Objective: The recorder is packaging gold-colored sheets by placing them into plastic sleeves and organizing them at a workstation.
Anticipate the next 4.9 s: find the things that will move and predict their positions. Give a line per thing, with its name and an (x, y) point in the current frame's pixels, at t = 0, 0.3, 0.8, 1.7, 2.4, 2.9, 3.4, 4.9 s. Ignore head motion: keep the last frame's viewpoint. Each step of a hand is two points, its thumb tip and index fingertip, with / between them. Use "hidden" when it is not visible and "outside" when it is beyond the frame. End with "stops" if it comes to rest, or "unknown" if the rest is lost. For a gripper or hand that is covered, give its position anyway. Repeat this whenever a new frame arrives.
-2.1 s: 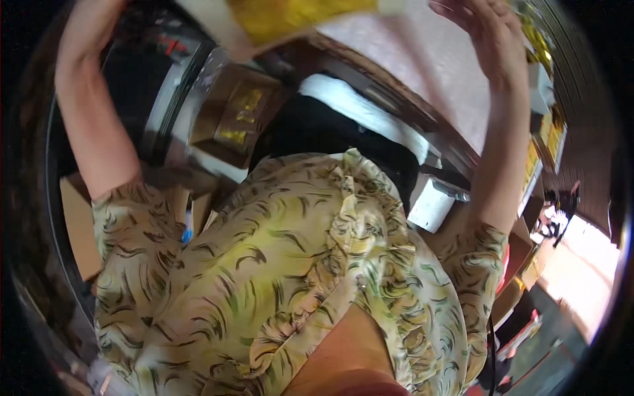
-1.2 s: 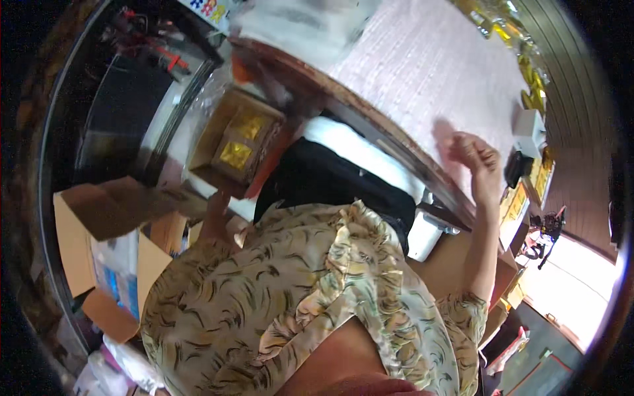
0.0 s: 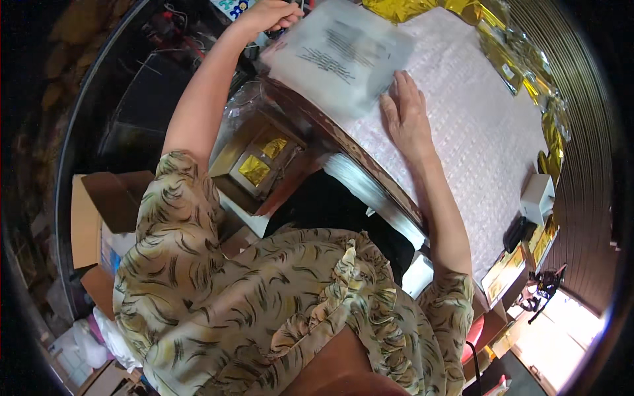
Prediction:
thin bunch of clear plastic sleeves: hidden hidden (353, 51) (418, 79) (398, 91) (378, 79) (378, 81) (383, 95)
left hand: (293, 7)/(298, 13) (301, 4)/(304, 14) (342, 23)/(343, 21) outside (375, 105)/(371, 93) (327, 81)/(309, 54) (324, 77)/(309, 52) (332, 82)/(331, 62)
right hand: (386, 97)/(400, 73) (387, 95)/(402, 73) (413, 90)/(430, 81) (498, 105)/(492, 95) (460, 127)/(451, 120) (434, 125)/(427, 123) (435, 112)/(437, 105) (424, 127)/(424, 124)

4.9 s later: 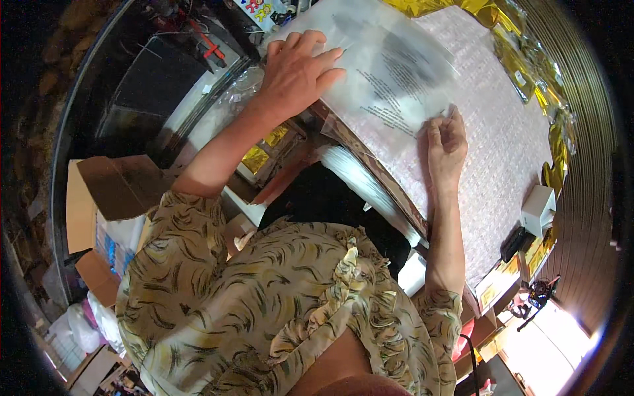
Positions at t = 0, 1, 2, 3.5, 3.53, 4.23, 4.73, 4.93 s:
thin bunch of clear plastic sleeves: (391, 91) (398, 90) (398, 87) (469, 156) (470, 157) (492, 178) (504, 189) (477, 180)
left hand: (339, 74)/(339, 53) (357, 79)/(349, 56) (377, 64)/(371, 52) (399, 116)/(395, 96) (401, 117)/(396, 98) (393, 86)/(381, 74) (485, 121)/(493, 126) (471, 134)/(475, 145)
right hand: (431, 128)/(431, 124) (432, 125)/(433, 124) (433, 120)/(438, 116) (491, 185)/(488, 175) (494, 188)/(491, 177) (506, 208)/(507, 199) (519, 224)/(520, 209) (493, 208)/(491, 192)

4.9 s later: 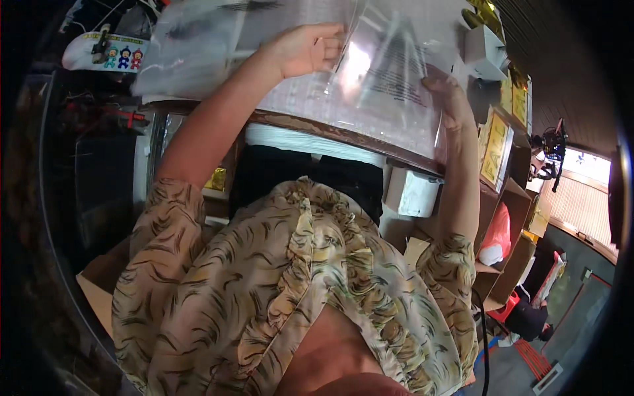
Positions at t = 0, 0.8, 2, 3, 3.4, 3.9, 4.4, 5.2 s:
thin bunch of clear plastic sleeves: (386, 64) (376, 66) (378, 70) (381, 72) (385, 68) (388, 50) (388, 49) (384, 62)
left hand: (339, 29)/(355, 35) (326, 44)/(329, 38) (335, 64)/(327, 39) (336, 59)/(324, 37) (339, 54)/(325, 36) (328, 21)/(342, 40) (346, 63)/(328, 43) (349, 40)/(347, 52)
right hand: (427, 81)/(417, 68) (422, 74)/(422, 71) (430, 52)/(431, 59) (442, 65)/(440, 63) (454, 65)/(455, 63) (522, 19)/(514, 15) (461, 61)/(462, 58) (361, 81)/(344, 84)

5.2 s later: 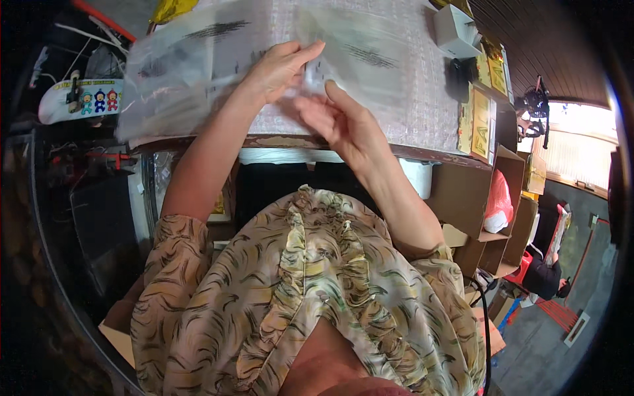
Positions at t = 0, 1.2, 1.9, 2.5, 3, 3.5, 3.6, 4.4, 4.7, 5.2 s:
thin bunch of clear plastic sleeves: (359, 59) (423, 34) (399, 32) (396, 42) (390, 28) (387, 36) (390, 39) (377, 51) (349, 39) (198, 59)
left hand: (321, 44)/(320, 55) (418, 10)/(425, 8) (356, 38)/outside (375, 58)/outside (359, 45)/(334, 15) (362, 49)/(325, 11) (372, 52)/(331, 11) (335, 47)/(342, 48) (298, 54)/(304, 44) (114, 99)/(106, 83)
right hand: (341, 85)/(325, 91) (444, 63)/(458, 38) (426, 67)/(427, 59) (407, 72)/(413, 61) (416, 62)/(418, 49) (416, 63)/(419, 52) (413, 66)/(414, 52) (453, 36)/(408, 25) (371, 17)/(363, 14) (245, 20)/(243, 24)

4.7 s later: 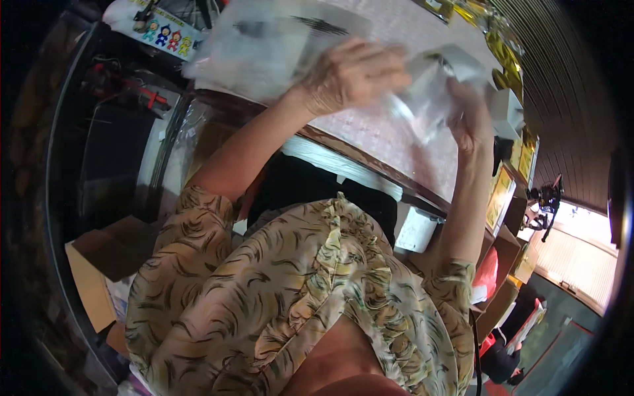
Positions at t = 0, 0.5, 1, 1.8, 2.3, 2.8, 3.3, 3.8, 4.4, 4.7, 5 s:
large stack of clear plastic sleeves: (267, 48) (267, 48) (274, 52) (259, 49) (253, 50) (253, 51) (256, 52) (247, 45) stops
thin bunch of clear plastic sleeves: (431, 89) (291, 43) (286, 42) hidden hidden hidden hidden hidden hidden hidden hidden
gold foil packet labeled L: (431, 6) (431, 6) (431, 6) (431, 6) (431, 6) (431, 6) (431, 6) (431, 6) (431, 6) (420, 1) outside
left hand: (391, 83)/(402, 78) (201, 35)/(199, 16) (215, 30)/(213, 24) (218, 23)/(216, 20) (212, 24)/(210, 21) (212, 26)/(213, 26) (222, 34)/(218, 30) (335, 14)/outside outside outside outside
right hand: (451, 79)/(445, 74) (347, 31)/(343, 33) (343, 46)/(372, 36) (304, 42)/(338, 29) (302, 40)/(331, 28) (295, 38)/(320, 24) (280, 51)/(313, 31) (417, 69)/(432, 56) (443, 22)/(458, 24) (443, 23)/(450, 31) (451, 12)/(454, 18)

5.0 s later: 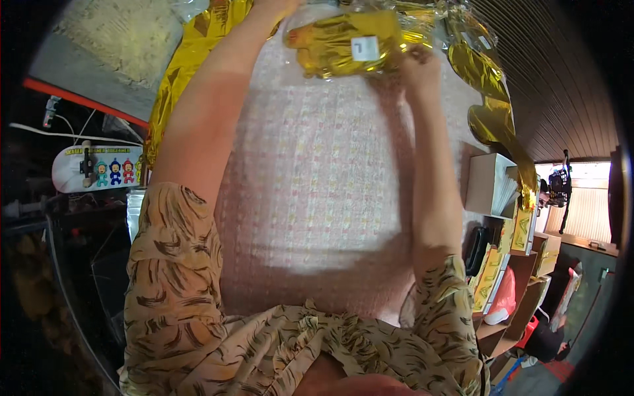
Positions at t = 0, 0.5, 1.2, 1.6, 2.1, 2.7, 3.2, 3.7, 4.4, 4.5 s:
gold foil packet labeled L: (347, 45) (410, 2) hidden hidden hidden hidden hidden hidden hidden hidden
gold foil packet labeled A: hidden (418, 34) (401, 161) (381, 231) (363, 262) (364, 242) (351, 238) (357, 223) (356, 238) (354, 224)
left hand: outside outside (360, 228)/(370, 213) (304, 202)/(317, 180) (305, 255)/(319, 224) (274, 223)/(290, 202) (271, 228)/(286, 220) (389, 227)/(404, 205) (392, 225)/(407, 203) (393, 224)/(408, 202)
right hand: (399, 48)/(405, 55) (425, 30)/(436, 29) (434, 161)/(420, 148) (426, 254)/(428, 216) (471, 249)/(466, 231) (493, 269)/(492, 250) (449, 251)/(445, 239) (428, 255)/(428, 249) (384, 301)/(384, 295) (387, 308)/(386, 301)

